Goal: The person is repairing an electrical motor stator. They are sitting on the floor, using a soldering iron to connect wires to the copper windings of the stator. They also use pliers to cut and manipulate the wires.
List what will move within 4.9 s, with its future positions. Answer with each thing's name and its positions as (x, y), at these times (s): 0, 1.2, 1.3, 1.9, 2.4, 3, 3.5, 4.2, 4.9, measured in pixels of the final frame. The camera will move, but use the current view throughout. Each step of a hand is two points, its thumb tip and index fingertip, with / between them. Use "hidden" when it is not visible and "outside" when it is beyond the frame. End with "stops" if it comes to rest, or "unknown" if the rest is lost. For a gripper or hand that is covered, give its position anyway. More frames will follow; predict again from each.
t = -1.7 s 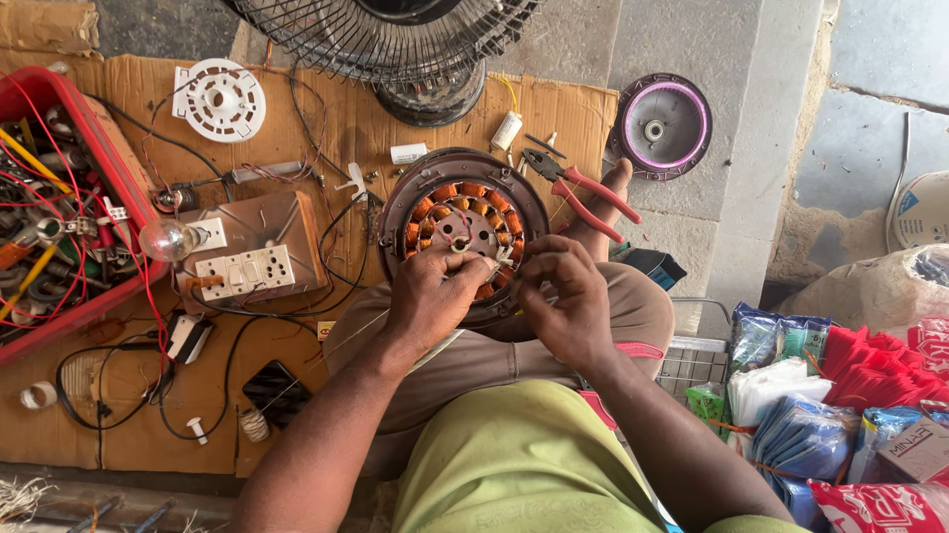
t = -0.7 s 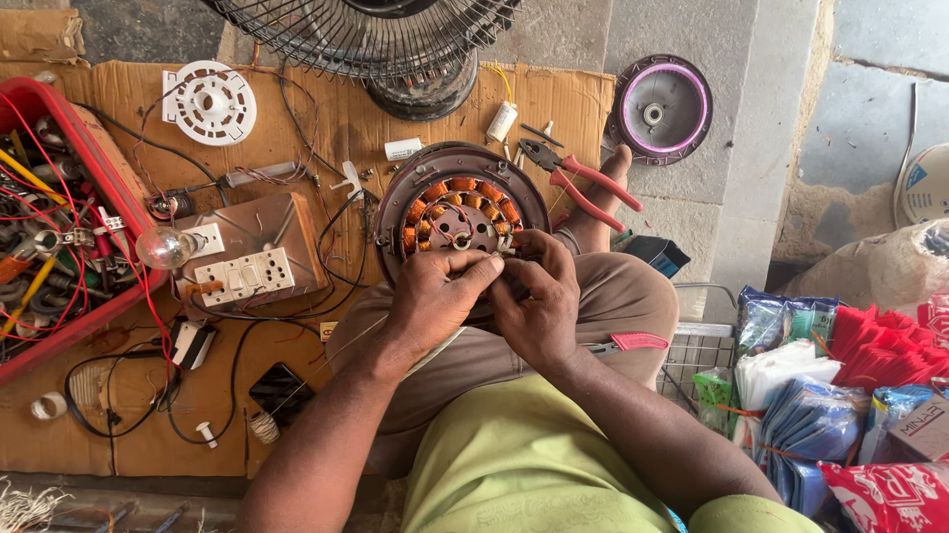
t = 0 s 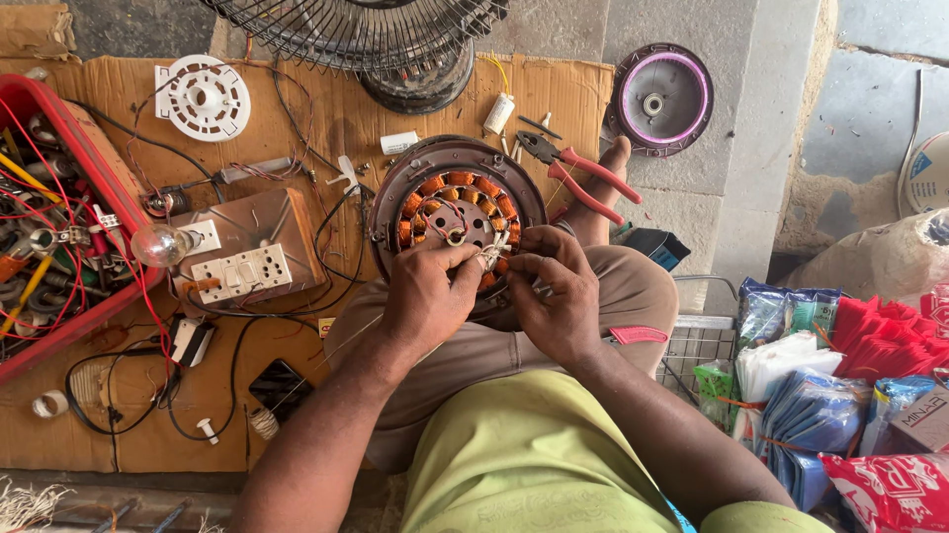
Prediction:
white tying string: (491, 259) (495, 254) (495, 255) (492, 254) (490, 259) (492, 267) (499, 269) (488, 271) (470, 277)
left hand: (480, 258)/(478, 249) (484, 253)/(480, 239) (483, 253)/(480, 242) (486, 252)/(484, 243) (474, 249)/(467, 256) (473, 246)/(446, 257) (474, 247)/(453, 249) (466, 249)/(479, 250) (439, 263)/(445, 259)
right hand: (513, 274)/(513, 259) (514, 256)/(516, 245) (510, 266)/(511, 253) (497, 265)/(505, 260) (505, 266)/(514, 257) (512, 286)/(520, 280) (527, 294)/(530, 292) (543, 241)/(520, 257) (528, 281)/(515, 263)

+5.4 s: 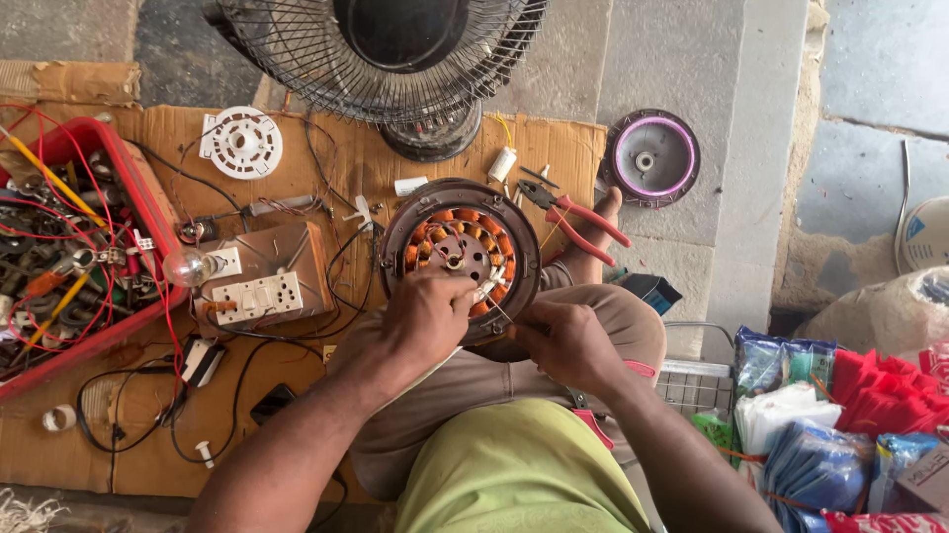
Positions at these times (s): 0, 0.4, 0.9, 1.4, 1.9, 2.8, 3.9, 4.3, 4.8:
white tying string: (491, 303) (495, 297) (493, 296) (483, 304) (495, 294) (483, 299) (483, 298) (474, 277) (486, 300)
left hand: (470, 292)/(474, 285) (480, 288)/(480, 293) (471, 286)/(474, 292) (460, 278)/(471, 279) (467, 283)/(477, 284) (458, 276)/(476, 279) (488, 304)/(488, 299) (466, 280)/(467, 264) (477, 294)/(474, 297)
right hand: (515, 333)/(524, 339) (529, 305)/(513, 297) (522, 298)/(520, 310) (523, 303)/(523, 321) (524, 313)/(529, 305) (519, 290)/(512, 305) (486, 290)/(482, 279) (482, 267)/(480, 253) (493, 318)/(493, 290)

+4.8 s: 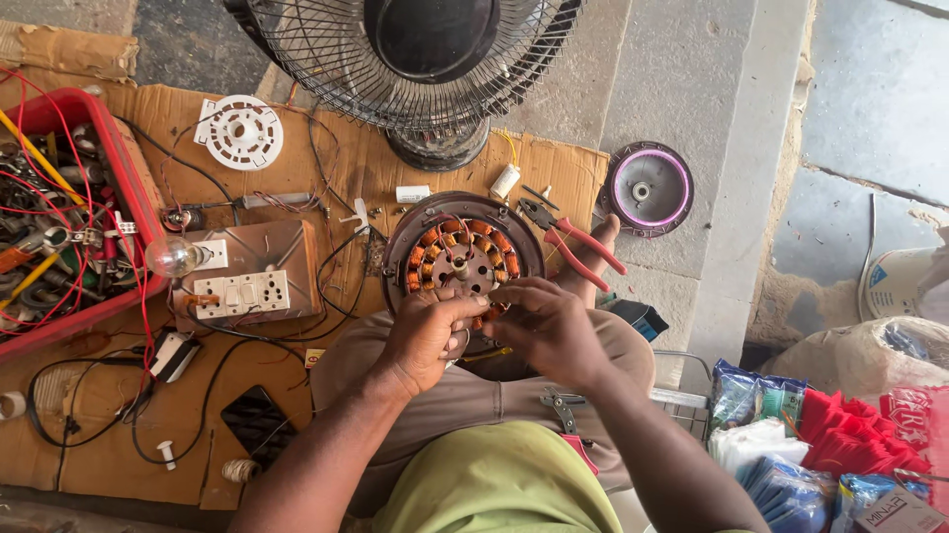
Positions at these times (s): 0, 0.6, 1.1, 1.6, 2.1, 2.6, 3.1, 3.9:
motor stator with copper windings: (463, 268) (469, 298) (464, 295) (469, 295) (468, 291) (463, 280) stops
white tying string: (488, 311) (488, 344) (478, 347) (484, 347) (491, 344) (482, 351) (473, 370) (470, 362)
small red-handled wire cutter: (578, 417) (578, 417) (578, 417) (578, 417) (578, 417) (578, 417) (589, 424) (514, 396)
left hand: (479, 304)/(476, 307) (481, 350)/(485, 360) (444, 326)/(414, 345) (464, 364)/(473, 370) (460, 343)/(469, 361) (479, 331)/(484, 336) (484, 321)/(485, 330) (475, 320)/(478, 335)
right hand: (495, 329)/(496, 300) (522, 329)/(501, 330) (509, 357)/(509, 365) (529, 360)/(511, 346) (513, 366)/(509, 371) (570, 406)/(583, 363) (569, 456)/(637, 384) (515, 403)/(485, 409)

